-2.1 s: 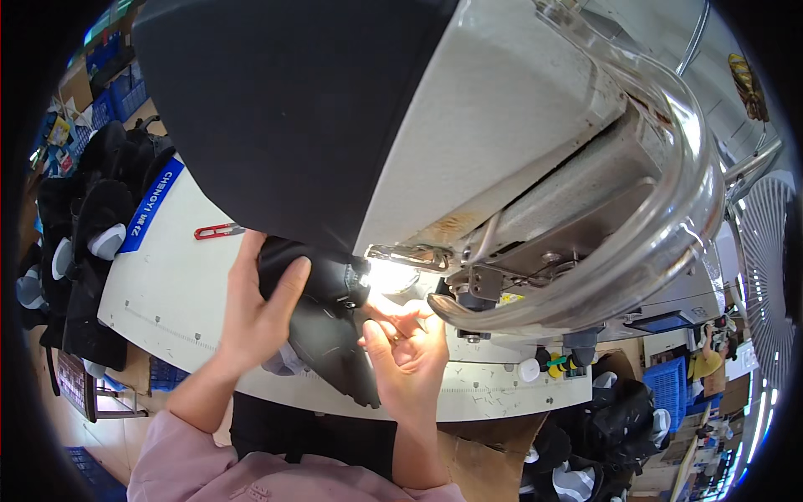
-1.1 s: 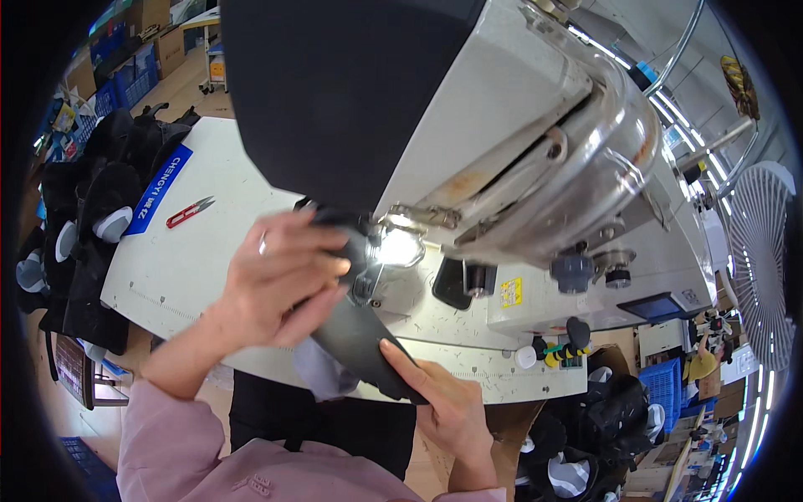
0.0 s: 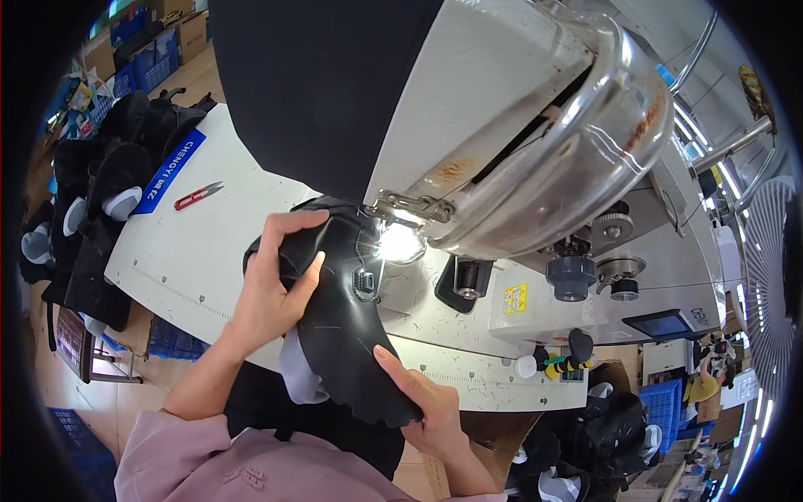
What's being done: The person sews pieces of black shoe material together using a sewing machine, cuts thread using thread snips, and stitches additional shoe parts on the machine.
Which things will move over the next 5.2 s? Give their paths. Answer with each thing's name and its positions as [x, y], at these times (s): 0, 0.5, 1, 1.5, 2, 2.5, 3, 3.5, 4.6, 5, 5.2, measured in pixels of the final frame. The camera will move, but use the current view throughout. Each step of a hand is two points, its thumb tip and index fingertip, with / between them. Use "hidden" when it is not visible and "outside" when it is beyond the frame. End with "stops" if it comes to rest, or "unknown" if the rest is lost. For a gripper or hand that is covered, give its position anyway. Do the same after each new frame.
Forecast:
black shoe upper with grey lining: [336, 301] [339, 272] [324, 312] [333, 312] [336, 305] [323, 294] [338, 310] [334, 317] stops
left hand: [313, 259]/[311, 217] [332, 308]/[325, 293] [367, 268]/[333, 243] [353, 246]/[338, 227] [356, 237]/[348, 212] [349, 221]/[350, 214] [355, 246]/[338, 228] [359, 274]/[339, 244] [363, 274]/[339, 255] [377, 269]/[338, 258] [361, 263]/[344, 253]
right hand: [407, 411]/[381, 351] [420, 303]/[389, 290] [359, 296]/[364, 292] [368, 300]/[370, 292] [372, 291]/[371, 287] [361, 294]/[362, 281] [381, 329]/[352, 337] [372, 334]/[355, 344] stops

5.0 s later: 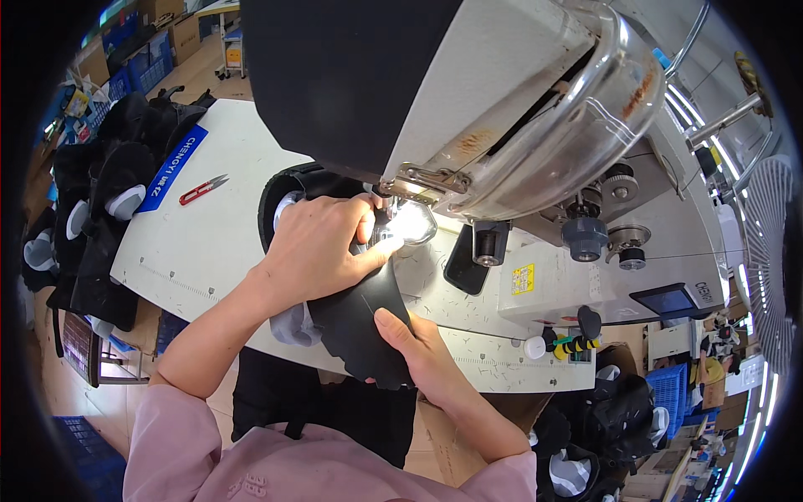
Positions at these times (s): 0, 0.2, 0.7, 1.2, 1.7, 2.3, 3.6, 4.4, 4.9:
black shoe upper with grey lining: [349, 304] [352, 303] [358, 293] [348, 283] [344, 273] [351, 267] [254, 286] [337, 265] [343, 258]
left hand: [388, 251]/[349, 241] [372, 245]/[355, 236] [362, 229]/[359, 190] [361, 211]/[362, 202] [357, 183]/[362, 196] [357, 184]/[356, 204] [179, 315]/[246, 288] [337, 218]/[340, 200] [341, 213]/[348, 178]
right hand: [383, 311]/[364, 331] [387, 312]/[366, 328] [398, 303]/[376, 328] [395, 289]/[356, 312] [400, 274]/[351, 294] [401, 275]/[355, 296] [290, 314]/[319, 301] [380, 264]/[383, 258] [383, 262]/[389, 258]

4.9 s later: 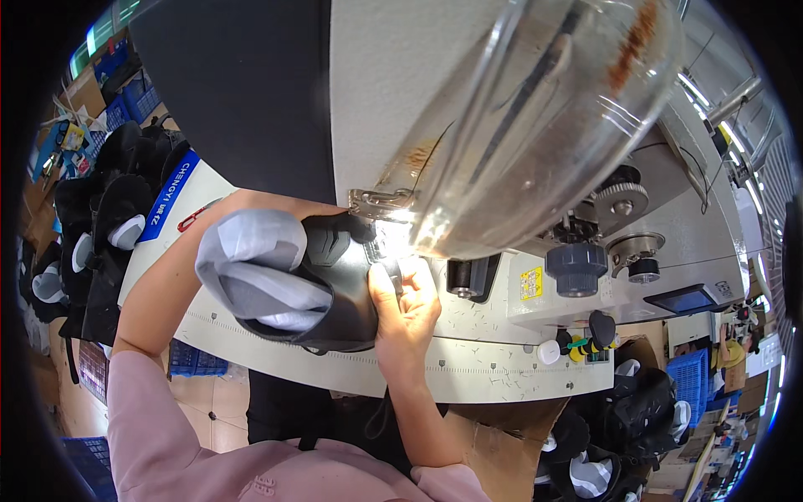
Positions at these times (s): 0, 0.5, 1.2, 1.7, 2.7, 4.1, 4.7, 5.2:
black shoe upper with grey lining: [329, 279] [317, 280] [308, 293] [309, 286] [307, 277] [339, 310] [330, 305] [332, 289]
left hand: [319, 234]/[326, 195] [166, 260]/[157, 254] [359, 261]/[315, 246] [355, 241]/[350, 237] [354, 235]/[348, 249] [351, 247]/[325, 267] [347, 234]/[350, 239] [346, 227]/[348, 235]
right hand: [372, 278]/[378, 273] [347, 289]/[356, 295] [344, 290]/[355, 287] [353, 283]/[354, 275] [350, 280]/[355, 271] [369, 321]/[396, 288] [372, 308]/[394, 271] [370, 299]/[389, 264]

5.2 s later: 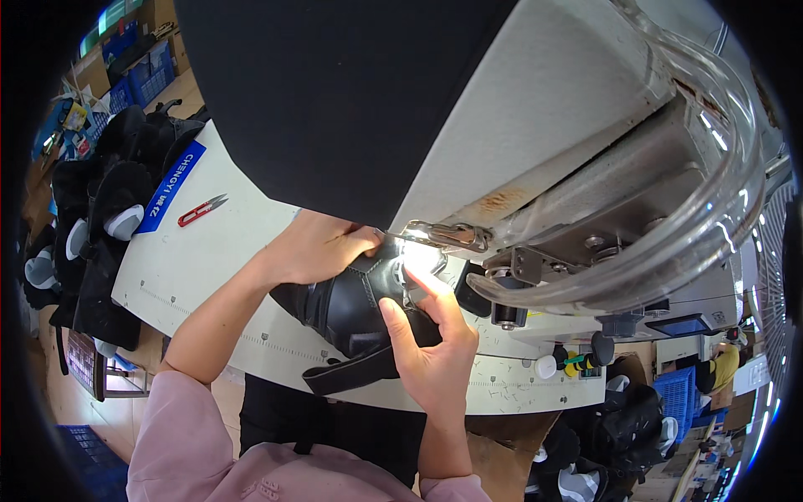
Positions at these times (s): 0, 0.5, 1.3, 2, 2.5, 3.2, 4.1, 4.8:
black shoe upper with grey lining: [351, 301] [356, 301] [380, 313] [353, 281] [340, 257] [350, 283] [349, 264] [343, 251]
left hand: [371, 239]/[370, 246] [364, 233]/[364, 239] [366, 271]/[357, 272] [343, 241]/[345, 232] [390, 362]/[386, 298] [339, 299]/[359, 282] [374, 327]/[401, 303] [363, 316]/[394, 292]
right hand: [390, 313]/[411, 279] [401, 300]/[415, 269] [419, 295]/[427, 266] [391, 288]/[410, 265] [448, 272]/[447, 265] [433, 257]/[433, 261] [425, 265]/[425, 254] [417, 260]/[422, 253]

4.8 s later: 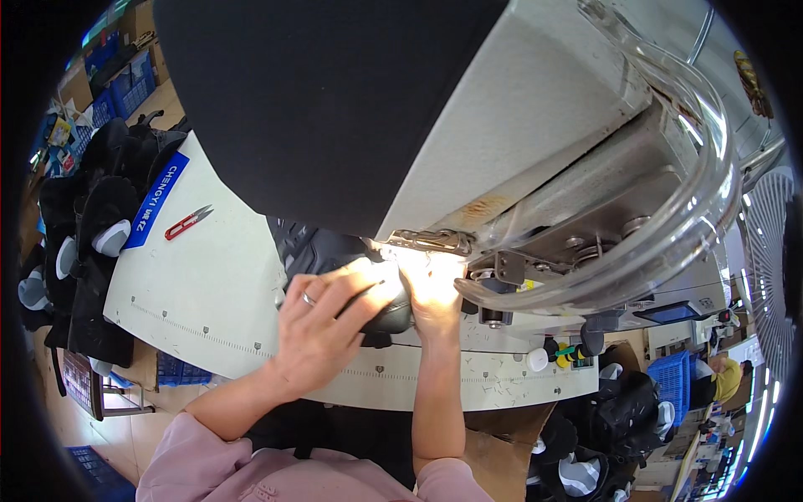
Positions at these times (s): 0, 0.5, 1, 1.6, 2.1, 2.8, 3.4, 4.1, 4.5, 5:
black shoe upper with grey lining: [329, 257] [339, 278] [338, 269] [348, 281] [347, 275] [341, 268] [344, 289] [338, 280] stops
left hand: [352, 321]/[382, 296] [320, 282]/[356, 272] [330, 272]/[357, 263] [341, 275]/[362, 268] [335, 269]/[360, 259] [330, 272]/[352, 258] [335, 311]/[356, 309] [335, 282]/[351, 280] [338, 277]/[352, 274] [332, 275]/[357, 265]
right hand: [402, 263]/[406, 255] [400, 265]/[410, 259] [399, 266]/[409, 261] [401, 270]/[405, 264] [404, 269]/[405, 262] [406, 258]/[408, 248] [404, 285]/[407, 275] [364, 291]/[382, 252] [366, 289]/[384, 253] [383, 274]/[387, 255]

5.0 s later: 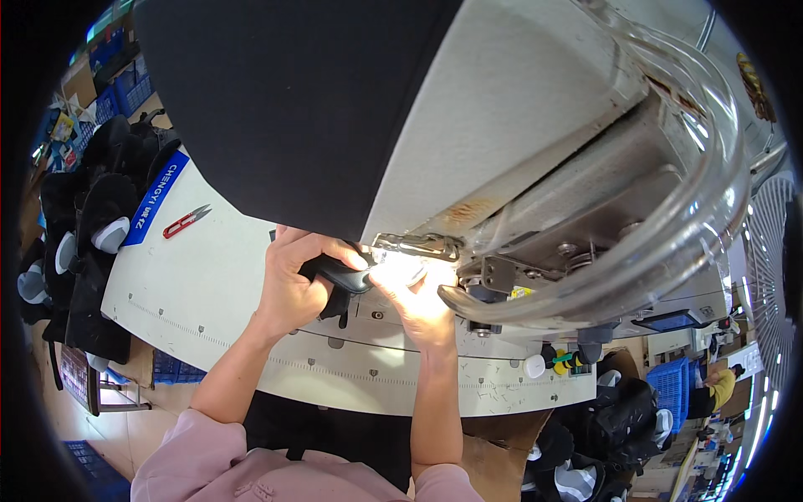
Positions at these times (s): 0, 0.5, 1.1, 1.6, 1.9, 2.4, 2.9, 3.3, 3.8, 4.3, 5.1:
black shoe upper with grey lining: [334, 276] [334, 268] [343, 263] [231, 244] [231, 373] [321, 345] [319, 335] [312, 336] [318, 333] [317, 322] [317, 400]
red thread snips: [186, 222] [186, 222] [186, 222] [186, 222] [186, 222] [186, 222] [186, 222] [186, 222] [186, 222] [186, 222] [176, 276]
left hand: [327, 277]/[352, 268] [322, 270]/[349, 260] [319, 259]/[346, 244] [144, 195]/[133, 153] [193, 278]/[229, 268] [352, 233]/[352, 239] [345, 224]/[348, 207] [346, 227]/[350, 206] [349, 207]/[351, 186] [354, 191]/[355, 170] [175, 271]/[181, 262]
right hand: [378, 277]/[382, 258] [372, 275]/[376, 258] [394, 278]/[412, 261] [266, 320]/[268, 308] [250, 392]/[272, 364] [370, 318]/[368, 323] [369, 309]/[368, 297] [361, 307]/[360, 297] [372, 300]/[373, 288] [377, 295]/[378, 285] [325, 435]/[347, 405]

